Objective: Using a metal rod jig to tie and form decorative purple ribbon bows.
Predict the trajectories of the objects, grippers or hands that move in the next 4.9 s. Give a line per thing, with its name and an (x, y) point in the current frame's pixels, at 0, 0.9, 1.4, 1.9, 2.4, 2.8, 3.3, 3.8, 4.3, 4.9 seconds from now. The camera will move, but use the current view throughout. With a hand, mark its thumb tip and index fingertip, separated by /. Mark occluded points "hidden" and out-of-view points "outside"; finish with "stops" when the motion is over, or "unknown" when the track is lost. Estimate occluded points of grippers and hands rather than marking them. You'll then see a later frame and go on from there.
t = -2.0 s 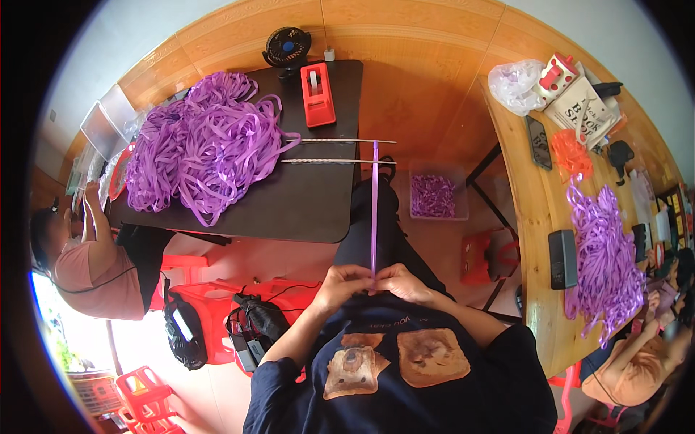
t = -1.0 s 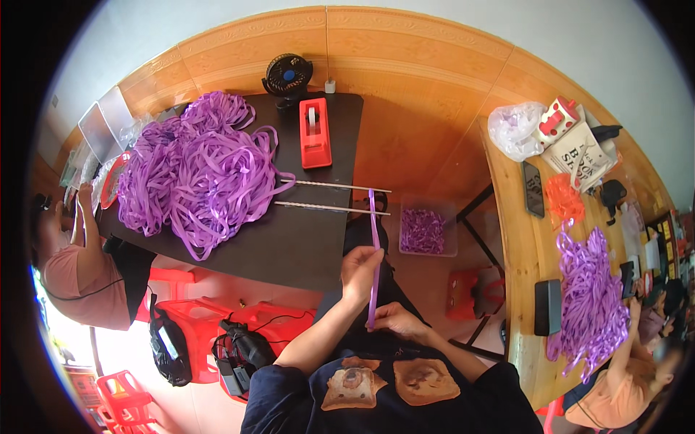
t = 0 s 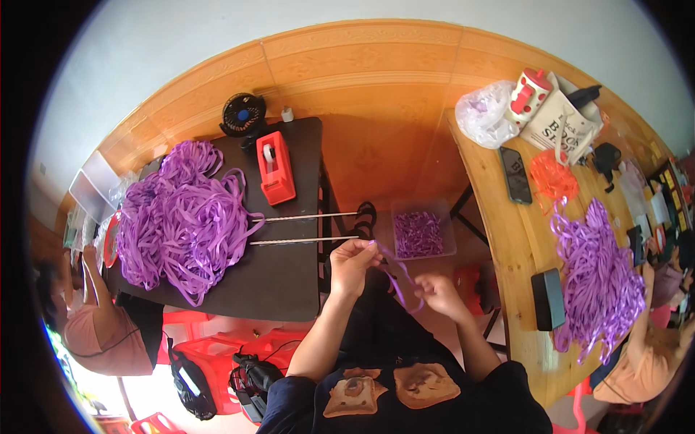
purple satin ribbon loop: (400, 278) (391, 296) (384, 297) (393, 298) (379, 277) (356, 224) (347, 233) (349, 269) (346, 280) (349, 278)
left hand: (372, 245)/(373, 246) (386, 304)/(393, 310) (385, 315)/(389, 317) (383, 309)/(384, 308) (383, 275)/(387, 275) (361, 244)/(363, 238) (352, 250)/(356, 247) (355, 324)/(359, 324) (347, 324)/(350, 322) (349, 312)/(350, 310)
right hand: (421, 292)/(419, 282) (400, 302)/(395, 298) (389, 310)/(392, 306) (401, 300)/(397, 288) (396, 247)/(394, 243) (356, 202)/(352, 196) (344, 233)/(343, 228) (356, 317)/(357, 319) (353, 347)/(351, 348) (354, 348)/(351, 347)

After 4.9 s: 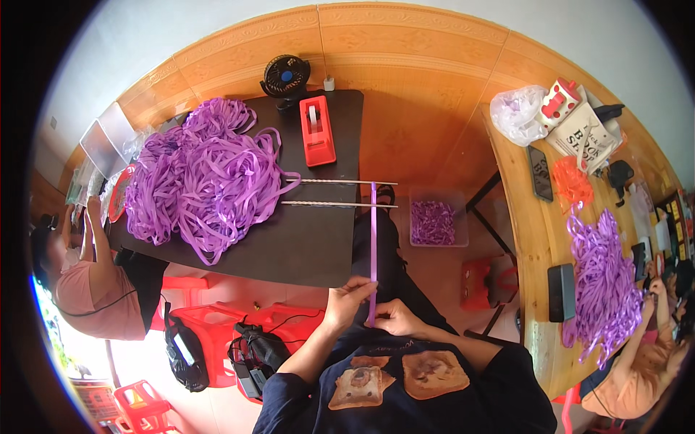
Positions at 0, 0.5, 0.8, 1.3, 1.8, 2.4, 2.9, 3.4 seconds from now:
purple satin ribbon loop: (374, 252) (374, 256) (374, 248) (370, 187) (378, 191) (378, 194) (376, 215) (374, 222)
left hand: (372, 285)/(373, 284) (371, 290)/(373, 292) (373, 292)/(376, 291) (383, 266)/(389, 256) (379, 218)/(378, 209) (372, 201)/(370, 190) (380, 242)/(388, 242) (372, 268)/(383, 268)
right hand: (369, 325)/(366, 324) (387, 250)/(380, 240) (374, 262)/(370, 252) (377, 153)/(368, 149) (377, 167)/(370, 168) (372, 190)/(370, 196) (386, 263)/(385, 269) (385, 253)/(379, 244)

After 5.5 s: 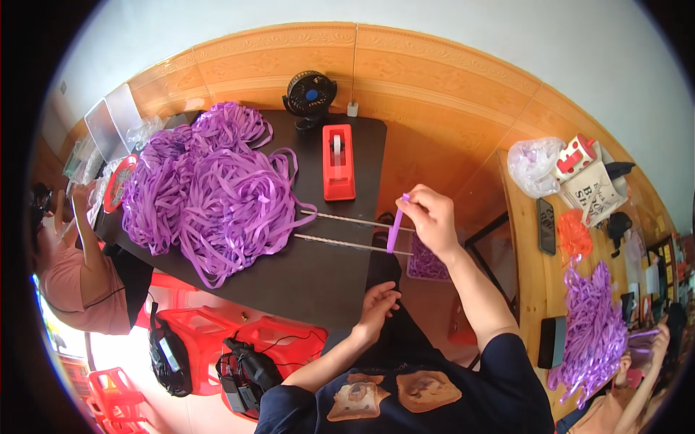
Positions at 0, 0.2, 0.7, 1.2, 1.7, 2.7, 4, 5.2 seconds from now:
purple satin ribbon loop: (395, 228) (392, 226) (388, 245) (385, 240) (385, 240) (389, 241) hidden (392, 244)
left hand: (393, 298)/(395, 286) (391, 271)/(389, 260) (390, 243)/(396, 238) (383, 252)/(390, 246) (385, 255)/(393, 250) (358, 237)/(393, 249) (363, 239)/(403, 247) (361, 243)/(401, 250)
right hand: (402, 209)/(405, 213) (393, 202)/(399, 210) (388, 241)/(384, 246) (392, 263)/(386, 257) (387, 262)/(382, 263) (401, 208)/(396, 209) (357, 196)/(361, 197) (397, 239)/(401, 241)

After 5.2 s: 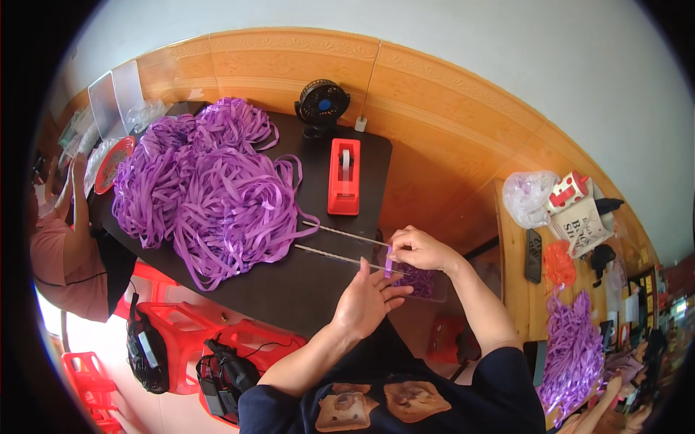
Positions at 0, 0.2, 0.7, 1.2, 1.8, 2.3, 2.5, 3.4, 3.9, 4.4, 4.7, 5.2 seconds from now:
right hand: (393, 258)/(397, 260) (390, 258)/(398, 260) (391, 259)/(401, 260) (389, 257)/(396, 258) (401, 264)/(395, 264) (389, 263)/(381, 264) (383, 261)/(375, 262) (400, 256)/(394, 236) (393, 257)/(394, 234) (391, 258)/(392, 233) (396, 255)/(382, 235) (413, 243)/(381, 231)

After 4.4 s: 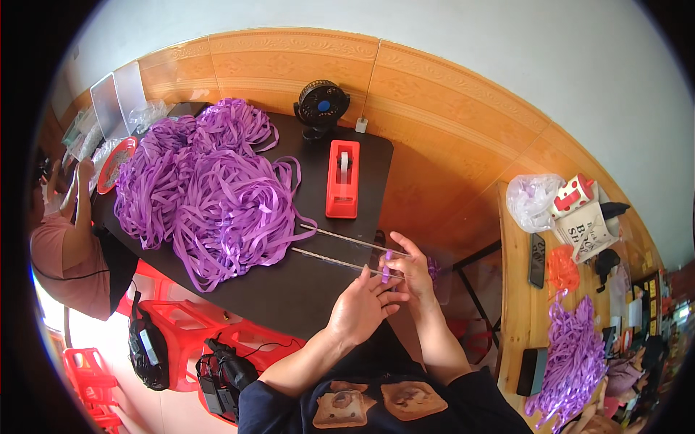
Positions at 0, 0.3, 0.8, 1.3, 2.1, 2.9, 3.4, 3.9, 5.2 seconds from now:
purple satin ribbon loop: hidden hidden hidden hidden hidden hidden hidden (206, 132) (179, 42)
right hand: (390, 262)/(392, 236) (395, 259)/(382, 238) (413, 247)/(380, 234) (408, 252)/(383, 236) (393, 251)/(382, 237) (435, 293)/(436, 284) (439, 321)/(440, 314) (445, 345)/(444, 339) (425, 294)/(424, 289)

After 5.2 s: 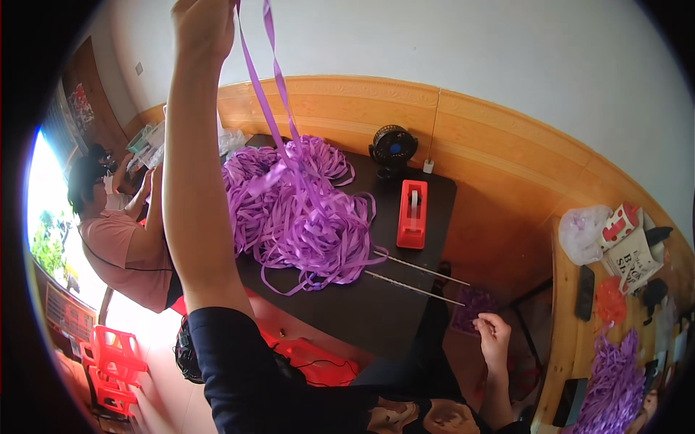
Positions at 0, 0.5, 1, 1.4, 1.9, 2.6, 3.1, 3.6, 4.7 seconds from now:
purple satin ribbon loop: (271, 87) (269, 75) (282, 80) (325, 103) (235, 124) (403, 270) (470, 324) (471, 337) (443, 305)
right hand: (479, 322)/(479, 317) (480, 316)/(479, 311) (417, 284)/(412, 277) (320, 235)/(340, 222) (350, 246)/(334, 218) (460, 280)/(459, 257) (517, 321)/(525, 306) (491, 329)/(492, 322) (445, 277)/(442, 268)

